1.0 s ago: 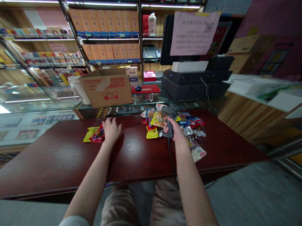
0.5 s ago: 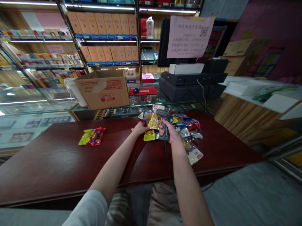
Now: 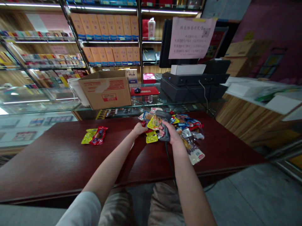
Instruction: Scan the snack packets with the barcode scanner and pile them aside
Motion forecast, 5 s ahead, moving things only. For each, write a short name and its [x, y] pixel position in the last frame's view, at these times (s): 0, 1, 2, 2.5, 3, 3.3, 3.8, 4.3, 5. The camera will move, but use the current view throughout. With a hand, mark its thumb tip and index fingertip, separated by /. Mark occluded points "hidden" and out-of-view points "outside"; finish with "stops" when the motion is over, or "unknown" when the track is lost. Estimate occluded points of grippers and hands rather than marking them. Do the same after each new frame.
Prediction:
dark gray barcode scanner: [165, 125] [150, 127] [164, 123] [166, 122] [167, 122] [161, 125] [152, 128] [158, 125] [167, 123]
blue-edged snack packet: [143, 118] [131, 122] [98, 129] [98, 135] stops
clear snack packet with white header: [156, 114] [156, 114] [156, 114] [150, 116] [143, 120] [137, 122] [130, 127] [119, 129] [104, 137]
right hand: [162, 121]/[161, 123] [148, 127]/[146, 128] [161, 119]/[163, 122] [162, 119]/[164, 122] [163, 118]/[164, 121] [158, 123]/[158, 125] [148, 129]/[149, 130] [154, 124]/[156, 126] [164, 119]/[165, 122]

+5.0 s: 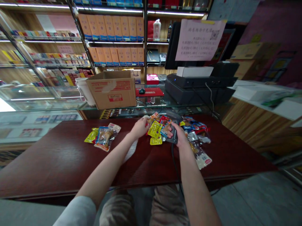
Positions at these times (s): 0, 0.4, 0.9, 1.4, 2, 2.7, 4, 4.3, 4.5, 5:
dark gray barcode scanner: [174, 126] [173, 125] [160, 129] [156, 132] [155, 133] [156, 133] [173, 125] [172, 125] [171, 125] [157, 131]
yellow snack packet: [155, 129] [155, 124] [136, 129] [128, 132] [131, 129] [131, 128] [102, 136] stops
small yellow snack packet: [156, 140] [156, 140] [156, 140] [156, 140] [156, 140] [156, 140] [158, 139] [155, 140] [147, 136] [133, 124]
left hand: [149, 124]/[148, 120] [156, 121]/[153, 118] [138, 119]/[137, 120] [129, 123]/[130, 123] [135, 127]/[133, 123] [134, 129]/[134, 123] [159, 138]/[152, 130] [160, 141]/[156, 134] [150, 138]/[148, 134] [135, 129]/[132, 123]
right hand: [171, 121]/[172, 125] [170, 122]/[169, 124] [156, 129]/[158, 131] [152, 132]/[154, 134] [149, 135]/[151, 135] [151, 135]/[154, 135] [169, 123]/[169, 123] [169, 124]/[169, 125] [168, 124]/[167, 125] [153, 131]/[151, 130]

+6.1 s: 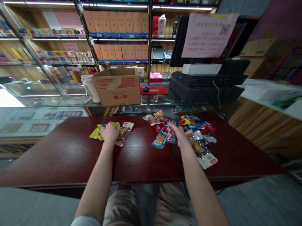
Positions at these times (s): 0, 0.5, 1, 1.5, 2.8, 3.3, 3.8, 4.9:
dark gray barcode scanner: [172, 125] [176, 124] [175, 125] [166, 126] [173, 125] [178, 123] [175, 124] [160, 130]
clear packet of brown snack: [150, 119] [150, 119] [145, 120] [138, 122] [115, 122] [109, 126] stops
red snack packet: [158, 128] [158, 128] [158, 128] [158, 128] [158, 128] [158, 128] [149, 122] hidden
left hand: [117, 127]/[112, 125] [147, 124]/[143, 122] unknown
right hand: [167, 123]/[169, 125] [171, 121]/[173, 124] [170, 121]/[173, 125] [162, 126]/[160, 126] [168, 122]/[169, 124] [173, 120]/[175, 121] [170, 121]/[172, 123] [157, 131]/[154, 129]

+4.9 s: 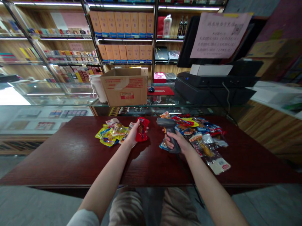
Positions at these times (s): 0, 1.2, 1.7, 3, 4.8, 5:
dark gray barcode scanner: [170, 132] [183, 127] [192, 126] [170, 132] [194, 126] [194, 126]
red snack packet: hidden [131, 123] [123, 133] stops
blue-edged snack packet: [165, 144] [165, 144] [165, 144] [144, 122] [133, 121] [133, 121]
dark brown snack packet: hidden [172, 126] [172, 126] hidden [173, 128] [164, 126]
right hand: [167, 133]/[163, 131] [178, 126]/[177, 126] [191, 122]/[189, 124] [165, 133]/[164, 133] [189, 123]/[188, 124] [189, 123]/[187, 124]

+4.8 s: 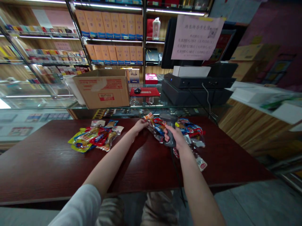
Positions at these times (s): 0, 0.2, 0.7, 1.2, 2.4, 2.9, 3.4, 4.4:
dark gray barcode scanner: [170, 128] [170, 128] [157, 133] [155, 134] [172, 127] [169, 128] [161, 130] [154, 135]
dark brown snack packet: [154, 130] [145, 128] [127, 125] [128, 125] [95, 125] stops
clear orange-trimmed snack packet: [149, 118] [149, 118] [149, 118] [149, 118] [149, 118] [150, 118] [134, 124] [118, 135]
left hand: [150, 123]/[145, 123] [140, 121]/[135, 121] [122, 127]/[117, 123] [122, 127]/[116, 124] [118, 131]/[116, 128] [151, 120]/[146, 121] [133, 116]/[132, 116] [118, 122]/[124, 126]
right hand: [164, 125]/[166, 126] [164, 126]/[165, 126] [151, 133]/[151, 132] [150, 134]/[149, 133] [168, 124]/[169, 126] [164, 124]/[164, 126] [156, 129]/[156, 129] [151, 135]/[150, 135]

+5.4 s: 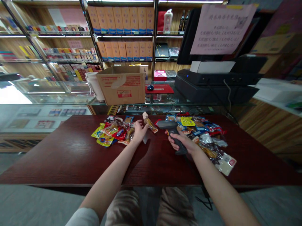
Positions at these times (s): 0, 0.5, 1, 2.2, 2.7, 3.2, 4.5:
dark gray barcode scanner: [173, 134] [174, 133] [176, 131] [177, 131] [195, 126] [195, 125] [174, 133]
clear orange-trimmed snack packet: [150, 123] [149, 123] [148, 123] [151, 127] [123, 120] [127, 126] [127, 126]
red and orange snack packet: [159, 125] [159, 125] [159, 125] [159, 125] [159, 125] [176, 122] [158, 132]
left hand: [148, 124]/[142, 121] [152, 131]/[149, 130] [150, 125]/[151, 118] [149, 136]/[152, 124] [127, 127]/[122, 120] [168, 126]/[161, 120] [150, 122]/[150, 126]
right hand: [170, 134]/[167, 133] [171, 135]/[168, 133] [173, 132]/[170, 131] [174, 132]/[172, 132] [191, 122]/[191, 125] [191, 122]/[191, 125] [171, 134]/[170, 135]

